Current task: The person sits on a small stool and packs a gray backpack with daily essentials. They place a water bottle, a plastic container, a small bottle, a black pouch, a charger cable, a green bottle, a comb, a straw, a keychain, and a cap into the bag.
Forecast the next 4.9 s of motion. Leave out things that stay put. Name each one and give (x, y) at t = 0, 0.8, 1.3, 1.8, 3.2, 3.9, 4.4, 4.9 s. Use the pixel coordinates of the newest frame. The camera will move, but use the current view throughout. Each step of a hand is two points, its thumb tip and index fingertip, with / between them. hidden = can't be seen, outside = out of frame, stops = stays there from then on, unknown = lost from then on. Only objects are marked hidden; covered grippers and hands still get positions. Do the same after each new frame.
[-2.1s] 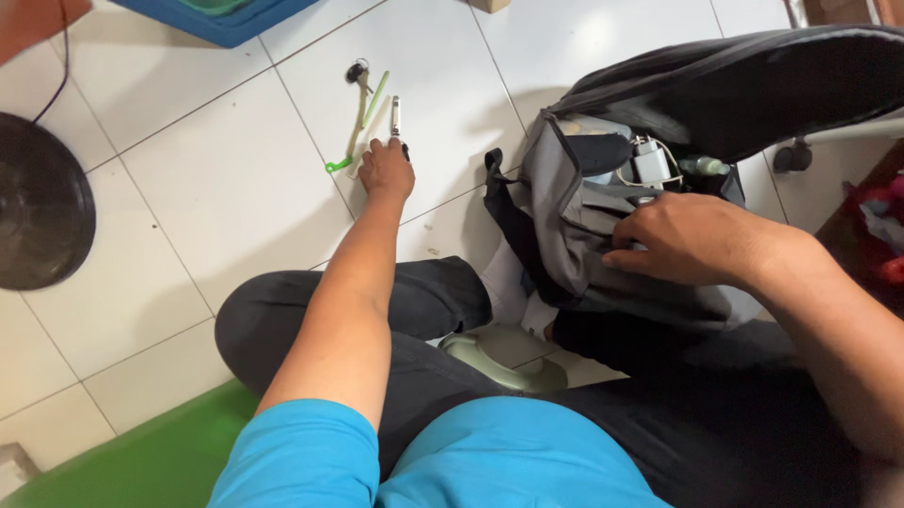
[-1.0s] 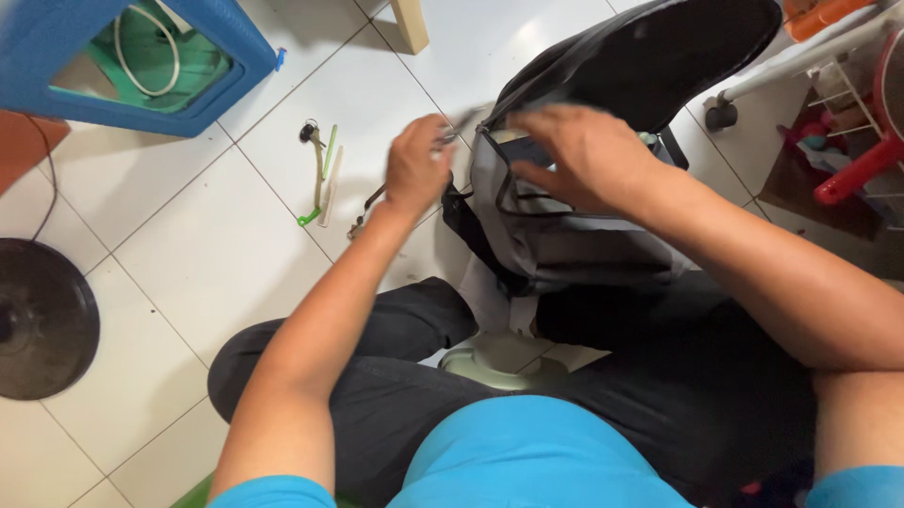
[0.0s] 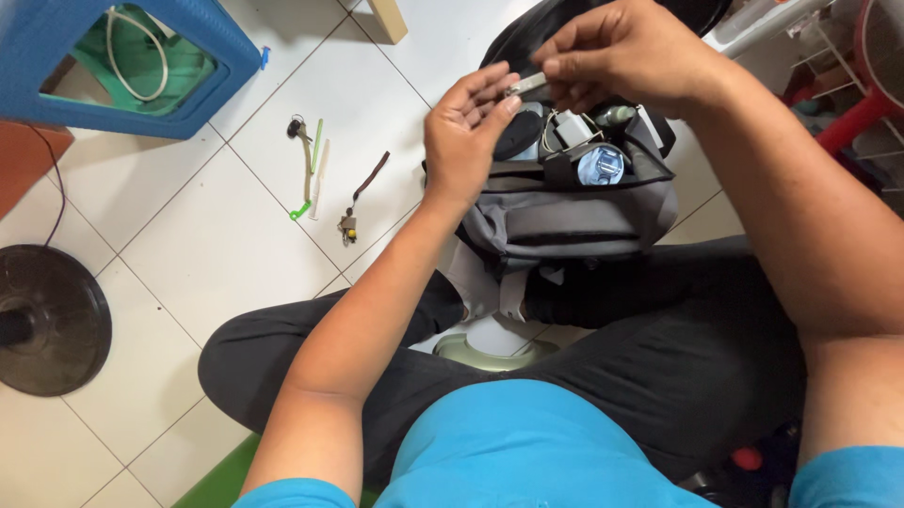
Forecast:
white comb: (319, 178) (319, 178) (319, 178) (319, 178) (337, 177) (538, 115) (553, 71) (556, 140)
gray backpack: (565, 181) (553, 178) (558, 182) (545, 170) (536, 169) (552, 183) stops
left hand: (516, 99)/(505, 66) (530, 276)/(552, 194) (530, 281)/(552, 200) (537, 247)/(524, 192) (332, 201)/(333, 198) (540, 117)/(531, 115) (485, 66)/(490, 38) (520, 210)/(509, 176)
right hand: (552, 61)/(544, 68) (556, 117)/(566, 112) (559, 110)/(570, 102) (545, 179)/(554, 170) (522, 227)/(525, 203) (570, 103)/(580, 71) (653, 57)/(633, 53) (600, 122)/(607, 108)

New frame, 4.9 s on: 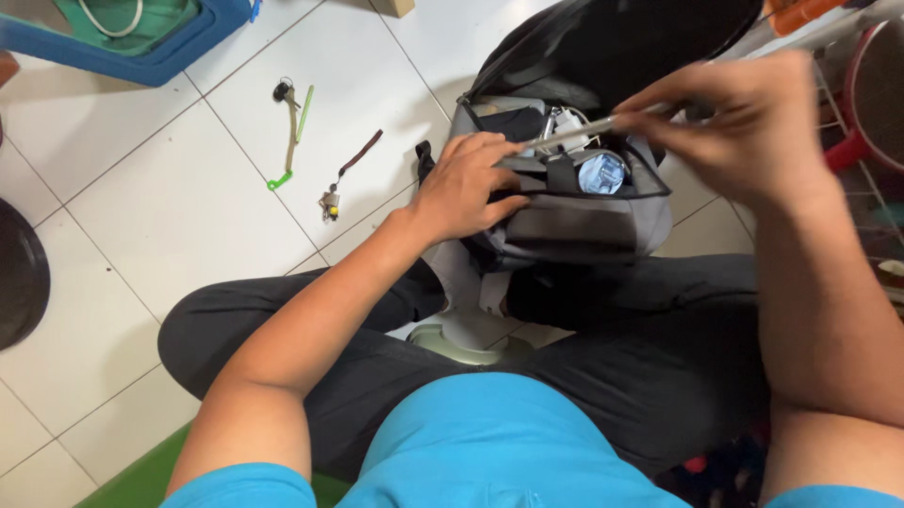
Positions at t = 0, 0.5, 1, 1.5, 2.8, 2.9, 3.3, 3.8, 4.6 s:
green straw: (304, 113) (304, 113) (304, 113) (304, 113) (317, 142) (317, 145) (332, 156) (476, 59) (631, 49)
left hand: (525, 204)/(517, 169) (490, 262)/(518, 181) (488, 257)/(517, 183) (489, 259)/(522, 185) (325, 169)/(330, 166) (327, 169)/(332, 167) (326, 180)/(327, 175) (461, 97)/(464, 75) (565, 113)/(577, 104)
right hand: (623, 121)/(631, 107) (520, 169)/(520, 157) (526, 176)/(533, 170) (527, 175)/(520, 162) (529, 168)/(525, 160) (528, 168)/(525, 159) (531, 161)/(528, 153) (532, 105)/(524, 77) (669, 17)/(662, 22)

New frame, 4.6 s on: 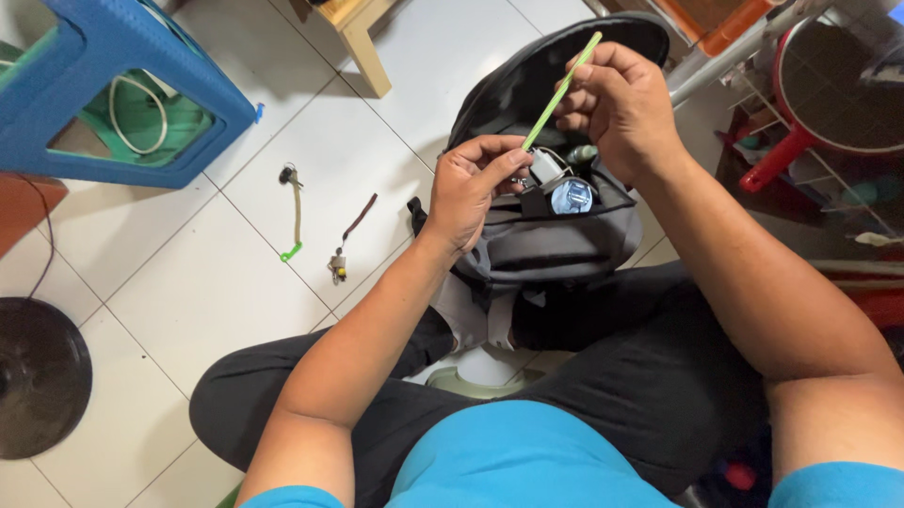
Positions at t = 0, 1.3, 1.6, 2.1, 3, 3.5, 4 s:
green straw: (561, 92) hidden (524, 151) stops
coiled keychain with green clip: (297, 213) (297, 213) (297, 213) (298, 210) (313, 277) (548, 104) (560, 148)
gray backpack: (544, 200) (533, 218) (540, 213) (527, 211) (520, 209) (534, 220) (534, 220)
left hand: (516, 151)/(527, 142) (510, 314)/(527, 223) (473, 249)/(464, 194) (329, 243)/(315, 241) (313, 234)/(302, 220) (484, 120)/(480, 88) (455, 112)/(453, 89)
right hand: (586, 63)/(582, 67) (546, 157)/(544, 154) (560, 184)/(565, 170) (543, 230)/(549, 201) (535, 210)/(537, 181) (527, 176)/(525, 121) (630, 154)/(640, 155)

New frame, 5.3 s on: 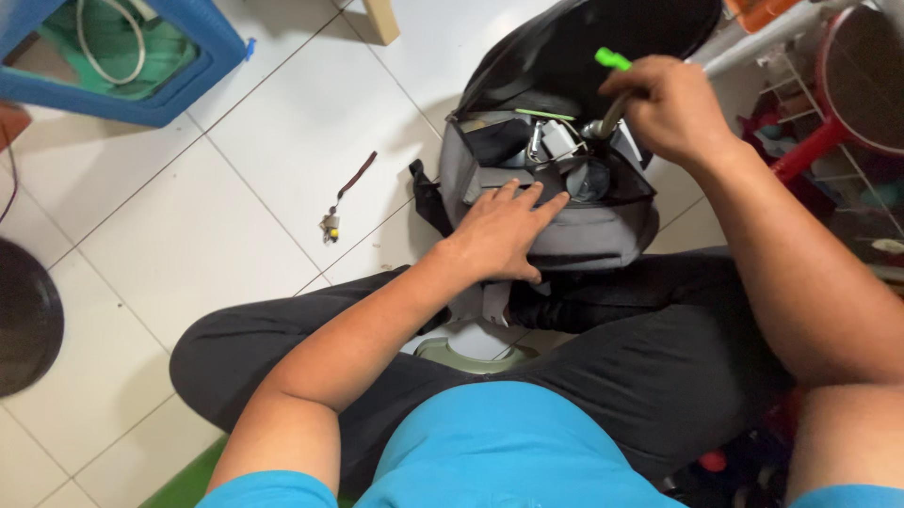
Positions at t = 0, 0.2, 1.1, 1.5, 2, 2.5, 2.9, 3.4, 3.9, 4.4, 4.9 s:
coiled keychain with green clip: (616, 107) (581, 109) (545, 122) stops
padlock with keys and brown strap: (332, 220) (332, 220) (332, 220) (332, 220) (352, 219) (369, 164) (530, 117) (572, 93) (589, 117) (607, 117) hidden
left hand: (531, 279)/(564, 191) (533, 278)/(567, 193) (535, 269)/(541, 192) (360, 212)/(335, 180) (353, 237)/(343, 217) (384, 174)/(375, 172) (537, 124)/(532, 121) (546, 88)/(553, 97) (580, 151)/(579, 108) (517, 272)/(579, 201) (518, 283)/(581, 204)
right hand: (626, 98)/(608, 85) (597, 122)/(579, 115) (554, 166)/(543, 144) (550, 267)/(531, 203) (540, 252)/(522, 199) (527, 199)/(512, 153) (552, 110)/(538, 99) (568, 91)/(551, 98) (589, 79)/(565, 86) (626, 122)/(611, 122) (586, 130)/(575, 121)

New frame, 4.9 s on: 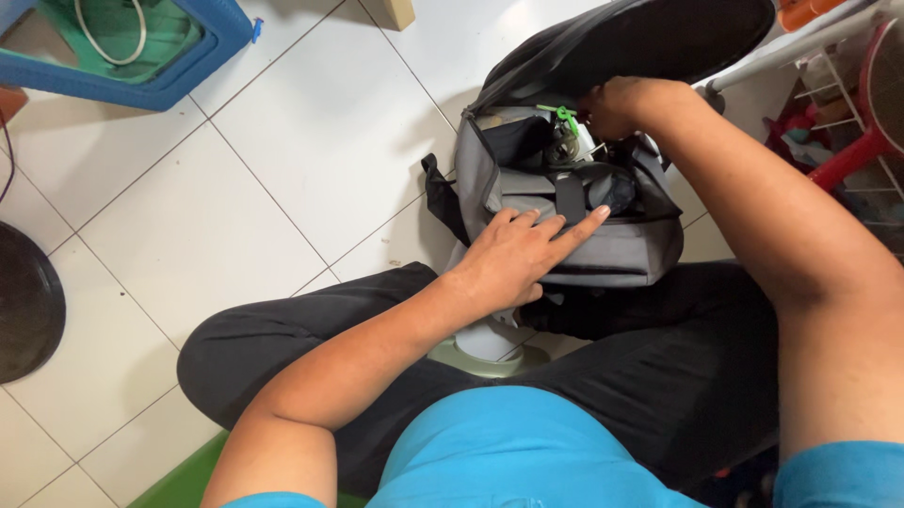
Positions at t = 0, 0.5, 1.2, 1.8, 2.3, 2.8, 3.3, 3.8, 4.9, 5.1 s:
dark baseball cap with white lettering: hidden hidden hidden hidden hidden outside (464, 90) (475, 94) (591, 79) (583, 117)
left hand: (532, 286)/(603, 209) (535, 291)/(601, 207) (537, 288)/(598, 204) (550, 290)/(604, 202) (545, 278)/(591, 192) (576, 227)/(534, 129) (367, 76)/(414, 44) (370, 73)/(427, 50) (559, 85)/(550, 60) (539, 114)/(578, 82)
right hand: (603, 129)/(591, 119) (571, 156)/(553, 155) (563, 163)/(565, 157) unknown

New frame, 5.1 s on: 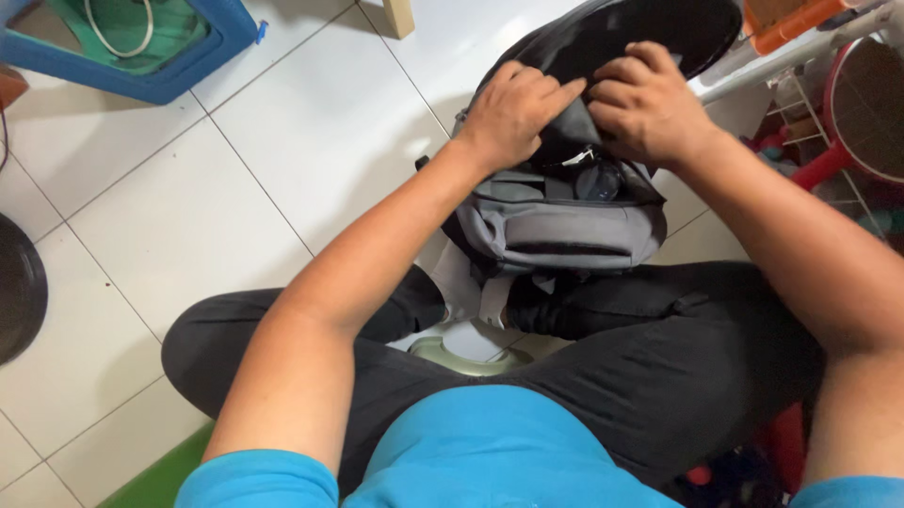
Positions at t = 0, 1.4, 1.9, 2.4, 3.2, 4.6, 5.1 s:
dark baseball cap with white lettering: (576, 116) (546, 102) (564, 108) stops
black brimless hat with blue lining: hidden hidden hidden hidden (607, 53) (606, 90) (602, 120)
gray backpack: (558, 186) (560, 182) (557, 162) (556, 182) (556, 182) (556, 182) (559, 173)
left hand: (534, 112)/(572, 82) (540, 171)/(517, 138) unknown
right hand: (599, 126)/(594, 109) (554, 135)/(566, 103) (551, 206)/(560, 168) (562, 155)/(573, 120) (619, 114)/(565, 76) (655, 114)/(652, 66) (650, 107)/(626, 92)

